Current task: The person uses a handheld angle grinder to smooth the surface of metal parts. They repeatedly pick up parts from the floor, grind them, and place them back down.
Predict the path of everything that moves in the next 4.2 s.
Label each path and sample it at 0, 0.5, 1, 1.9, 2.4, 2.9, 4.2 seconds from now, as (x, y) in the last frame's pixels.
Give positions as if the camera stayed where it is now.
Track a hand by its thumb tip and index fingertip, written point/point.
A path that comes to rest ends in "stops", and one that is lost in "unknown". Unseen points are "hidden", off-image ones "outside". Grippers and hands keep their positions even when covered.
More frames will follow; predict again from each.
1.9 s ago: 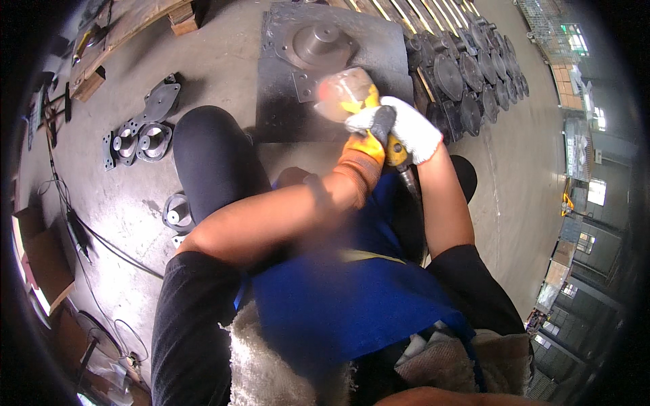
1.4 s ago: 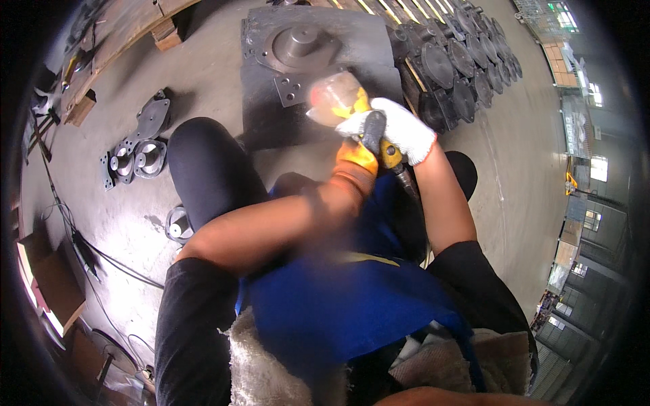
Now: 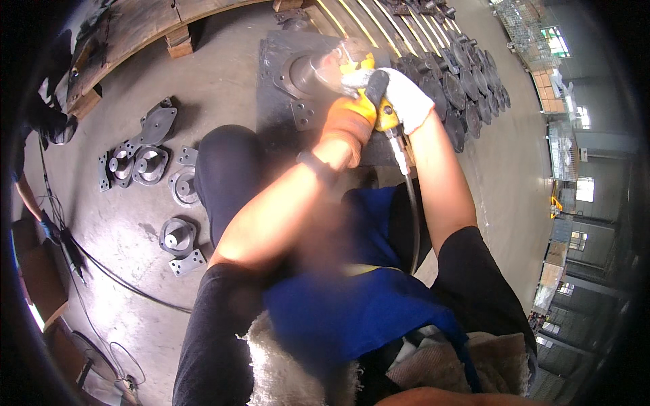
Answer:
yellow pneumatic angle grinder: (368, 88) (364, 86) (412, 113) (442, 132) (418, 152) (379, 158) (370, 146)
gray metal casting with round hub and drilled bracket: (307, 80) (307, 80) (307, 80) (306, 93) (323, 93) stops
left hand: (377, 113)/(370, 115) (373, 90)/(365, 104) (408, 135)/(394, 126) (324, 132)/(326, 119) (402, 179)/(404, 174) (383, 187)/(384, 166) (366, 183)/(369, 163)
right hand: (361, 79)/(345, 80) (351, 80)/(342, 83) (409, 105)/(397, 107) (448, 117)/(428, 118) (414, 141)/(401, 142) (377, 154)/(362, 157) (359, 143)/(349, 146)

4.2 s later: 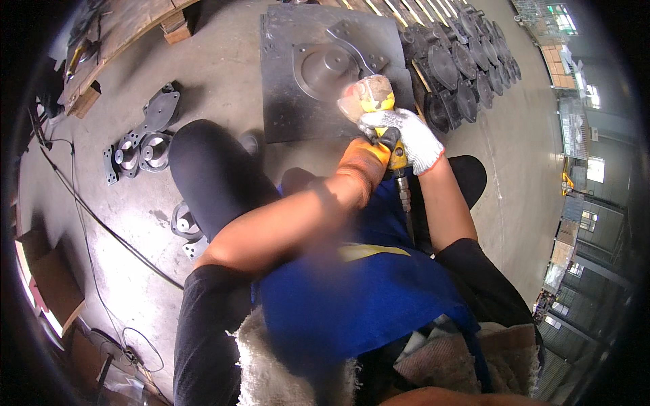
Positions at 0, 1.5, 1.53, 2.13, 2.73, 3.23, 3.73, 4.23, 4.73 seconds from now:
yellow pneumatic angle grinder: (386, 122) (435, 138) (436, 138) (441, 154) (409, 143) (381, 147) (418, 146) (434, 151) (410, 157)
gray metal casting with round hub and drilled bracket: (334, 65) (329, 65) (324, 64) (352, 71) (354, 77) (354, 77) (354, 77) (331, 73) (332, 84)
left hand: (381, 160)/(384, 139) (307, 89)/(297, 69) (299, 79)/(286, 55) (341, 83)/(333, 67) (400, 160)/(407, 153) (367, 187)/(379, 174) (354, 129)/(348, 126) (316, 50)/(304, 38) (379, 164)/(375, 165)
right hand: (374, 119)/(363, 122) (426, 132)/(417, 129) (431, 129)/(421, 126) (438, 143)/(427, 141) (402, 132)/(391, 133) (376, 145)/(362, 142) (408, 139)/(400, 137) (427, 143)/(420, 139) (403, 151)/(393, 148)

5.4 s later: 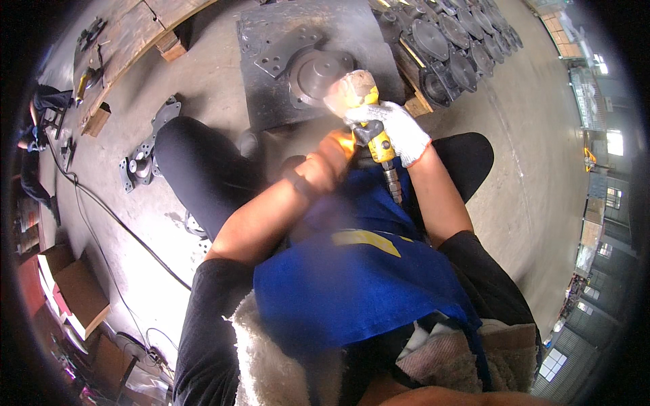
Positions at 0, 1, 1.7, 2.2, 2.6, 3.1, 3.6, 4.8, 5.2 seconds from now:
yellow pneumatic angle grinder: (371, 119) (376, 123) (378, 105) (373, 122) (370, 122) (364, 129) (369, 134) (392, 139) (397, 140)
left hand: (362, 140)/(371, 135) (362, 149)/(364, 152) (368, 138)/(370, 134) (373, 140)/(370, 142) (358, 146)/(362, 146) (352, 161)/(361, 142) (350, 143)/(371, 137) (268, 61)/(250, 62) (266, 93)/(261, 87)
right hand: (364, 115)/(350, 119) (371, 126)/(354, 126) (370, 102)/(359, 105) (363, 120)/(354, 121) (363, 123)/(349, 122) (359, 137)/(346, 134) (361, 136)/(351, 135) (380, 134)/(376, 133) (384, 135)/(378, 136)

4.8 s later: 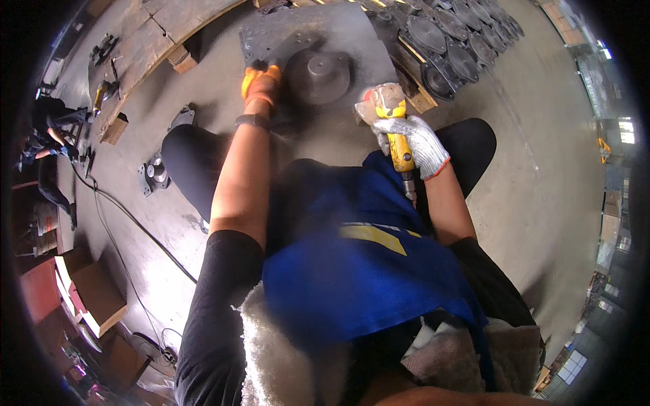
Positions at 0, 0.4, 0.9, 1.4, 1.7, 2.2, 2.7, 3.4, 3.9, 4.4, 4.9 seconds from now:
yellow pneumatic angle grinder: (394, 127) (398, 128) (372, 130) (350, 123) (367, 129) (371, 127) (384, 128) (394, 121) (378, 125) (405, 119) (423, 109)
left hand: (275, 64)/(259, 66) (276, 94)/(271, 90) (352, 158)/(362, 149) (350, 148)/(357, 142) (362, 150)/(370, 141) (366, 153)/(376, 148) (375, 154)/(373, 149) (387, 144)/(382, 145) (359, 167)/(370, 142) (400, 151)/(400, 135) (351, 153)/(355, 145)
right hand: (381, 123)/(379, 123) (384, 123)/(380, 125) (362, 125)/(352, 131) (339, 125)/(333, 128) (357, 123)/(349, 131) (360, 125)/(353, 127) (374, 119)/(362, 117) (399, 107)/(379, 107) (373, 111)/(356, 116) (392, 113)/(390, 109) (416, 97)/(400, 97)

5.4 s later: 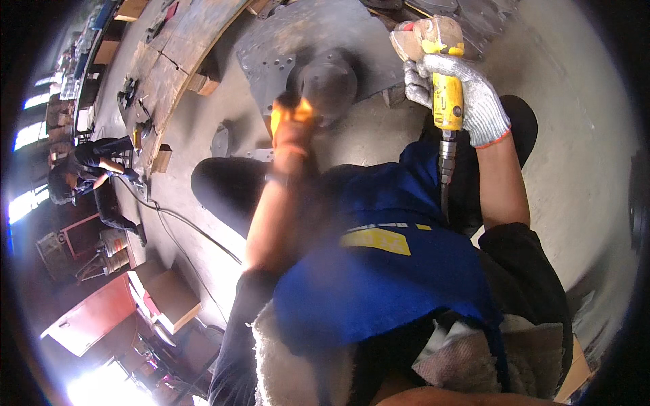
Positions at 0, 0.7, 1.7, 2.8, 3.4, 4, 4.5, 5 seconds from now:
yellow pneumatic angle grinder: (445, 75) (418, 101) (368, 119) (350, 110) (349, 109) (395, 59) (432, 49) (405, 69)
gray metal casting with round hub and drilled bracket: (314, 85) (295, 88) (295, 91) (295, 91) (295, 91) (295, 91) (288, 77) (293, 68)
left hand: (314, 104)/(302, 91) (287, 108)/(270, 75) (370, 142)/(380, 126) (365, 137)/(366, 125) (355, 132)/(365, 116) (314, 110)/(304, 105) (289, 84)/(274, 81) (319, 93)/(331, 91)
right hand: (432, 58)/(420, 65) (400, 100)/(392, 101) (354, 115)/(347, 126) (323, 123)/(321, 129) (332, 116)/(329, 123) (379, 60)/(370, 60) (420, 41)/(407, 48) (393, 64)/(385, 72)

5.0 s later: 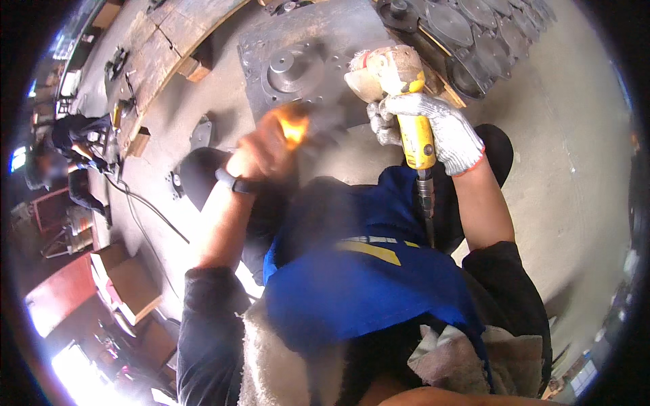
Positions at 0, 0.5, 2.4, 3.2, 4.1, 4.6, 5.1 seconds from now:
yellow pneumatic angle grinder: (409, 110) (374, 78) (362, 58) (363, 82) (431, 95) (463, 109) (462, 120)
left hand: (325, 119)/(333, 114) (375, 96)/(390, 93) (389, 113)/(391, 98) (391, 107)/(383, 106) (414, 156)/(418, 130) (356, 172)/(352, 162) (323, 120)/(290, 105)
right hand: (400, 104)/(389, 107) (372, 66)/(351, 68) (328, 59)/(331, 68) (331, 78)/(331, 87) (431, 75)/(403, 76) (457, 96)/(437, 90) (457, 113)/(439, 104)

